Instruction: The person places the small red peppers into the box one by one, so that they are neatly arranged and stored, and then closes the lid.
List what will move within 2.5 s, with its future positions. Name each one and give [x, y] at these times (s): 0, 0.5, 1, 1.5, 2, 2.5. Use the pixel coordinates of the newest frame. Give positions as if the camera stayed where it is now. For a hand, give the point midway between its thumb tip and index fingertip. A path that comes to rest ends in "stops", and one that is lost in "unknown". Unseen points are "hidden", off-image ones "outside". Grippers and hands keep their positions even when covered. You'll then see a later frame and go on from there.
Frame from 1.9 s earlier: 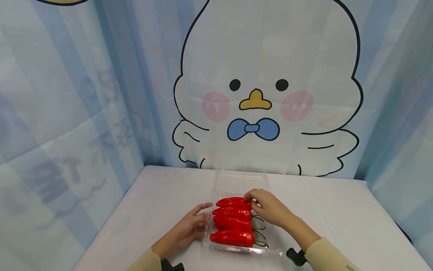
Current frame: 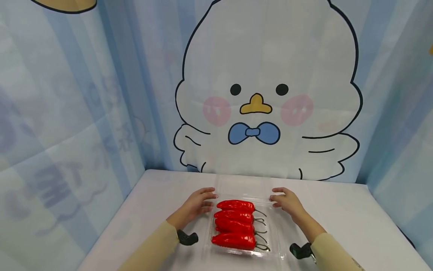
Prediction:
clear plastic box's hinged lid: [244, 186] [245, 175] [246, 201] [247, 220] stops
left hand: [215, 191] [216, 190] [215, 192] [215, 203] [211, 227] [212, 242]
right hand: [273, 193] [274, 193] [280, 201] [279, 208] [286, 242] [285, 248]

